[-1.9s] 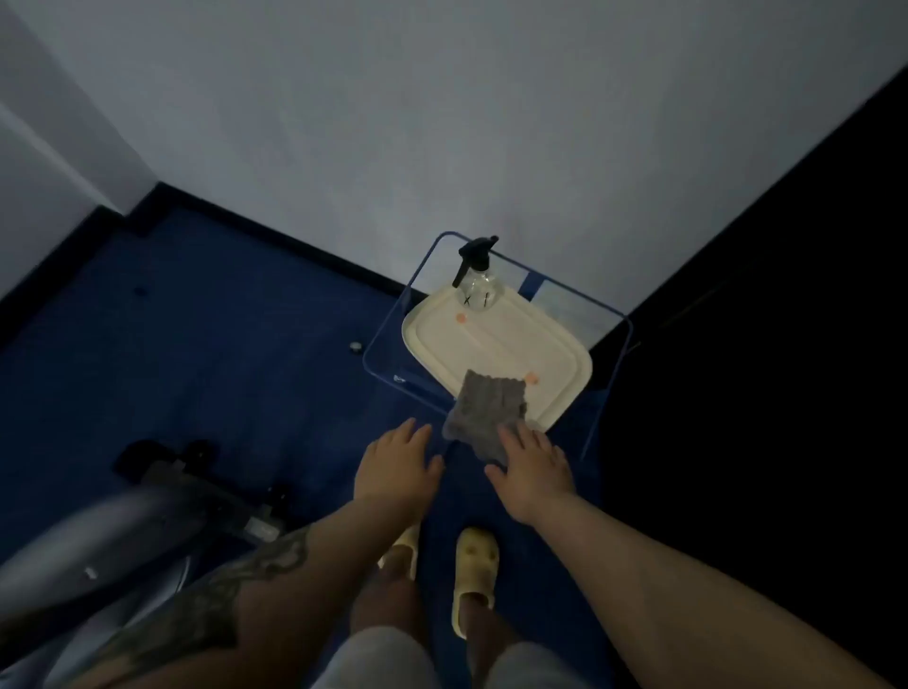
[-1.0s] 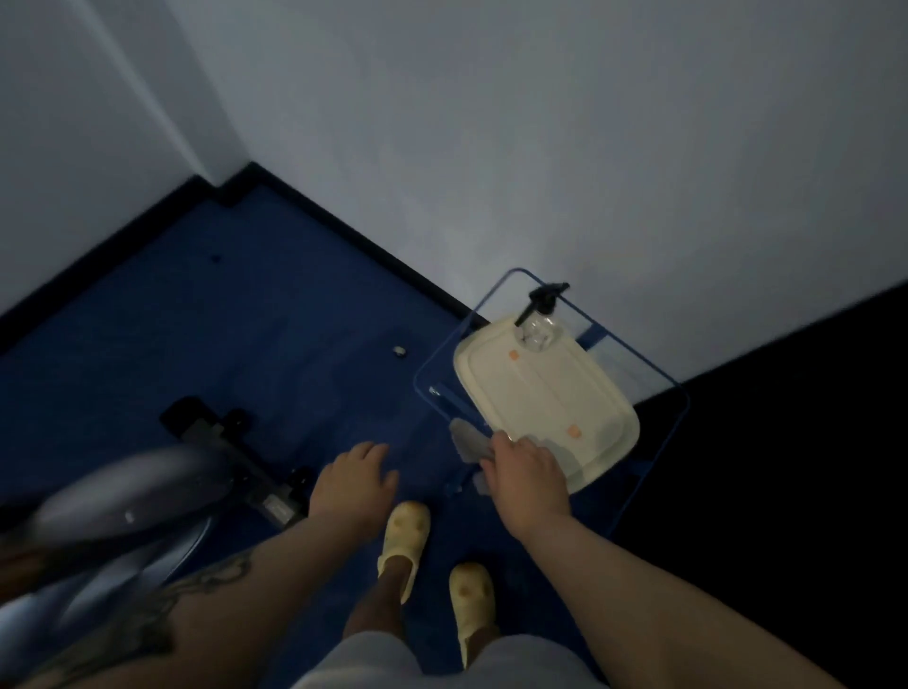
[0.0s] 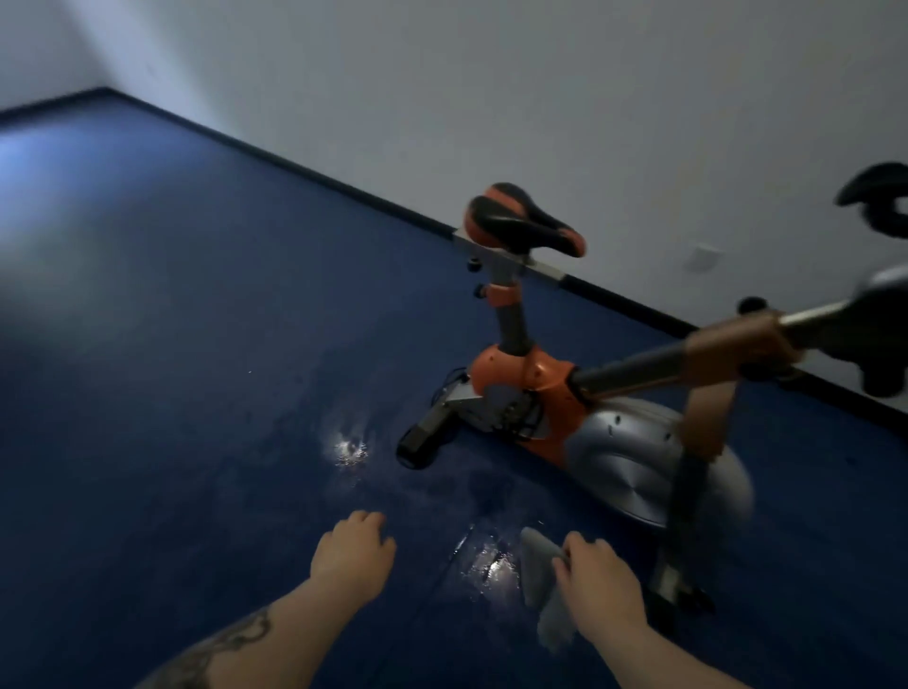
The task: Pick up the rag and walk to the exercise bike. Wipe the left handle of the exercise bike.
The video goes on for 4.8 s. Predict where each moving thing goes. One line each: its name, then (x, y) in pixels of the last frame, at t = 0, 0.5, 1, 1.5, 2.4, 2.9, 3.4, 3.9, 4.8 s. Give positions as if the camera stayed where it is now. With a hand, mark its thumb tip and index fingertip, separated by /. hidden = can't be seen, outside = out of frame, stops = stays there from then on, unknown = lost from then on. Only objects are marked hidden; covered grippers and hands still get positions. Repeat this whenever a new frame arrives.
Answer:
gray rag: (543, 585) (383, 418) (310, 305) (336, 246) (476, 172) (550, 174) (644, 186) (721, 193) outside
left hand: (389, 530)/(385, 519) (288, 424)/(290, 416) (251, 309)/(257, 307) (307, 237)/(315, 241) (451, 163)/(455, 171) (547, 169)/(553, 179) (644, 188)/(650, 200) (749, 207)/(760, 219) outside
right hand: (549, 551)/(562, 558) (387, 404)/(397, 407) (322, 291)/(331, 295) (349, 239)/(354, 244) (485, 173)/(482, 174) (559, 177)/(555, 178) (654, 190)/(648, 191) (740, 199)/(726, 200) outside

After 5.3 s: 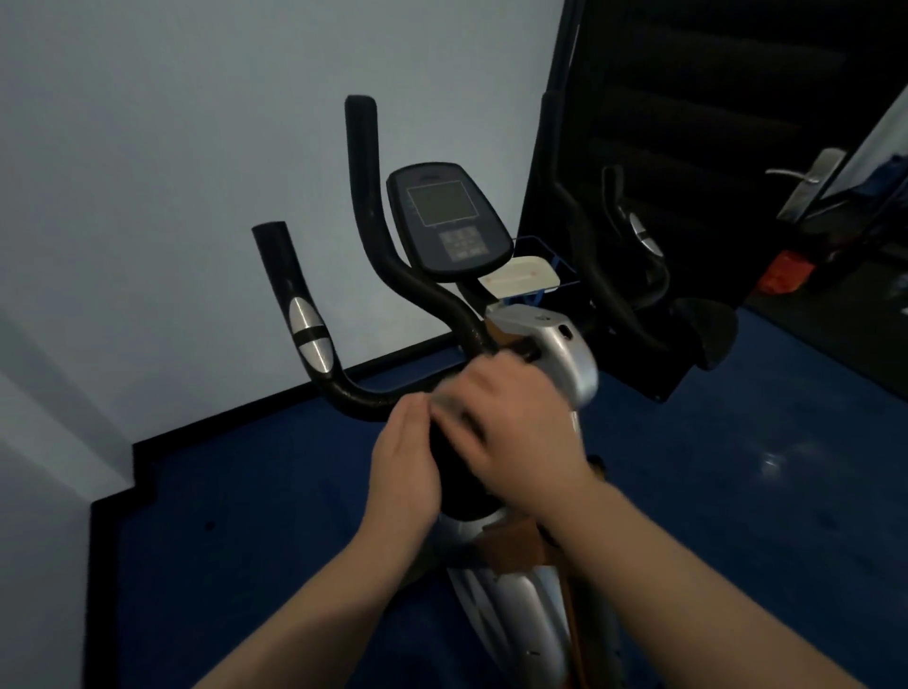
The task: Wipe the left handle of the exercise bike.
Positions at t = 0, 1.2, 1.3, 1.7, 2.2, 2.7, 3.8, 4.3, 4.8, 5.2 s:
gray rag: (457, 402) (492, 410) (489, 401) (471, 385) (426, 427) (490, 414) (514, 376) (485, 323) (500, 349) (507, 362)
left hand: (418, 397)/(456, 411) (412, 404)/(453, 403) (411, 404)/(452, 403) (416, 407)/(454, 403) (375, 445)/(413, 432) (412, 412)/(435, 410) (470, 379)/(478, 381) (450, 362)/(453, 352) stops
right hand: (445, 399)/(446, 391) (487, 411)/(481, 387) (485, 399)/(479, 381) (467, 388)/(459, 371) (427, 464)/(416, 442) (496, 439)/(481, 417) (491, 380)/(506, 380) (460, 319)/(474, 324) (484, 358)/(492, 361) (485, 373)/(490, 373)

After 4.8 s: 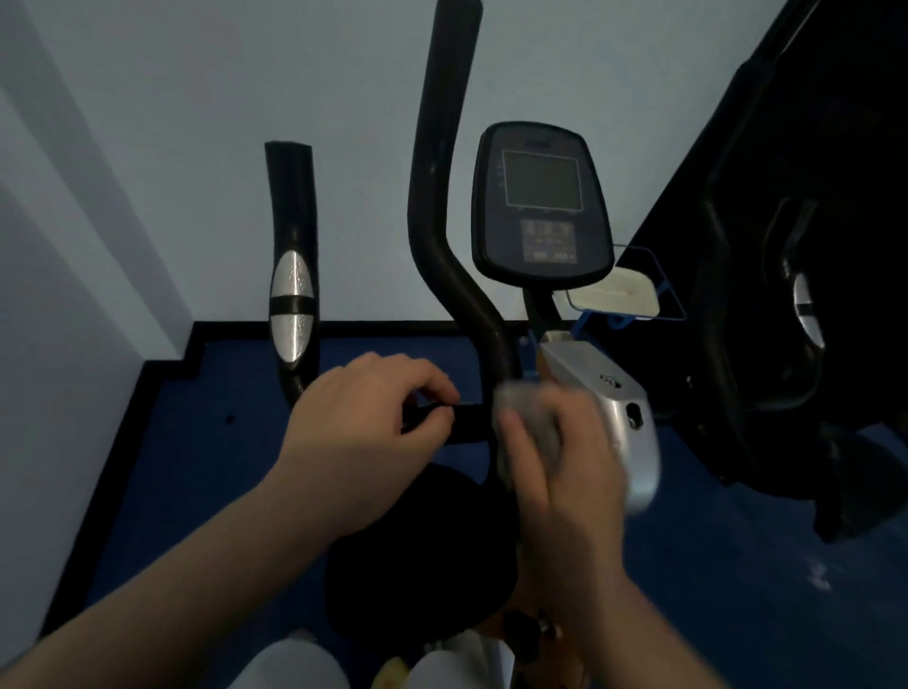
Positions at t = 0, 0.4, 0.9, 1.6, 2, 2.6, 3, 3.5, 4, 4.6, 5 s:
gray rag: (526, 418) (527, 442) (499, 338) (512, 360) (493, 314) (432, 233) (433, 226) (430, 192) (449, 39) (470, 63) (471, 148)
left hand: (456, 404)/(464, 392) (453, 403)/(458, 397) (454, 400)/(459, 401) (450, 398)/(457, 408) (426, 366)/(442, 358) (347, 176)/(362, 177) (349, 188)/(362, 187) (349, 192)/(364, 194) (349, 185)/(362, 194) (353, 186)/(366, 201) (355, 187)/(366, 202)
right hand: (500, 420)/(509, 431) (489, 446)/(499, 447) (463, 331)/(483, 333) (488, 335)/(498, 349) (466, 297)/(482, 305) (410, 236)/(428, 229) (406, 213)/(427, 218) (407, 169)/(429, 178) (431, 14)/(450, 18) (454, 33)/(463, 28) (474, 76)/(473, 98)

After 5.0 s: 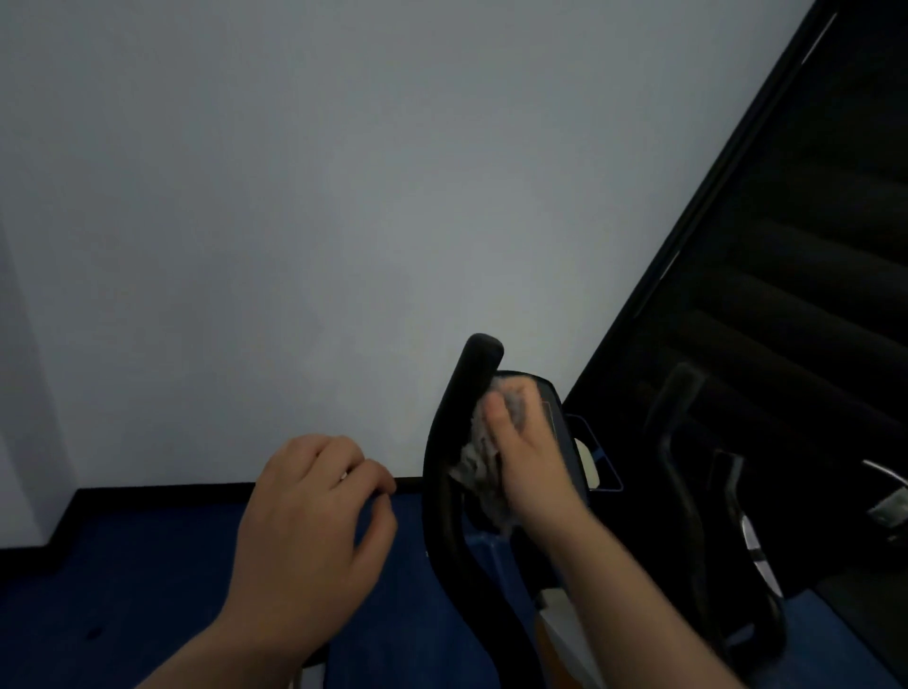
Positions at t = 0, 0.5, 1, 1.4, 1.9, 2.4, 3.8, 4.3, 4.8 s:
gray rag: (487, 448) (481, 412) (462, 515) (456, 521) (445, 393) (456, 355) (454, 501) (455, 508) (504, 621)
left hand: (379, 493)/(383, 497) (371, 486)/(375, 496) (371, 487)/(374, 495) (372, 493)/(379, 497) (366, 520)/(374, 519) (370, 529)/(377, 522) (370, 503)/(378, 499) (372, 508)/(374, 498) (375, 504)/(384, 498)
right hand: (490, 389)/(487, 401) (495, 363)/(499, 378) (456, 499)/(467, 510) (445, 503)/(464, 506) (422, 374)/(432, 365) (441, 352)/(444, 329) (415, 498)/(434, 491) (417, 505)/(438, 500) (504, 611)/(511, 622)

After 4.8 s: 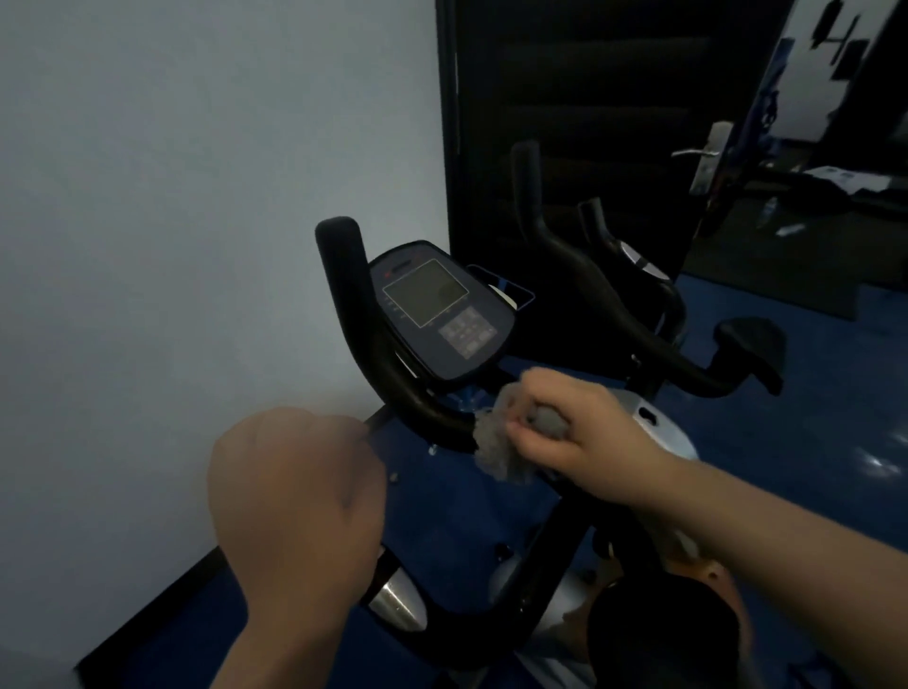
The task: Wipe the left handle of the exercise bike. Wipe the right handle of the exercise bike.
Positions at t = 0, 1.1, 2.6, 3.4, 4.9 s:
gray rag: (509, 430) (643, 497) (652, 475) (546, 556) (346, 570)
left hand: (347, 435)/(353, 426) (525, 464)/(536, 419) (541, 465)/(540, 420) (411, 537)/(429, 529) (250, 475)/(283, 402)
right hand: (504, 424)/(514, 427) (615, 516)/(636, 510) (611, 458)/(614, 467) (549, 593)/(545, 580) (332, 566)/(362, 510)

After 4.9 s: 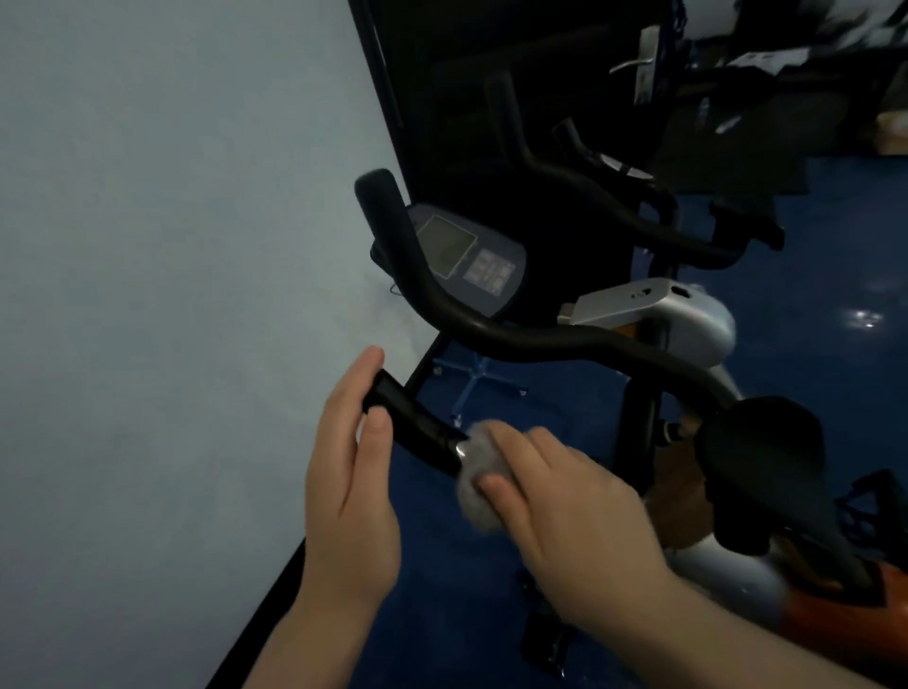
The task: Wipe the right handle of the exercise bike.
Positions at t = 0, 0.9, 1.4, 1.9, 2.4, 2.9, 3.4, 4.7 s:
gray rag: (482, 475) (411, 421) (400, 411) (376, 401) (534, 493) (613, 454) (629, 423) (541, 481)
left hand: (379, 412)/(378, 350) (338, 419)/(357, 341) (337, 357)/(386, 318) (323, 365)/(377, 310) (469, 388)/(470, 394) (471, 364)/(454, 409) (478, 361)/(458, 402) (438, 351)/(455, 356)
right hand: (476, 467)/(471, 430) (404, 406)/(398, 353) (406, 388)/(403, 343) (355, 381)/(356, 351) (556, 466)/(553, 453) (585, 448)/(665, 427) (631, 407)/(662, 405) (519, 473)/(525, 424)

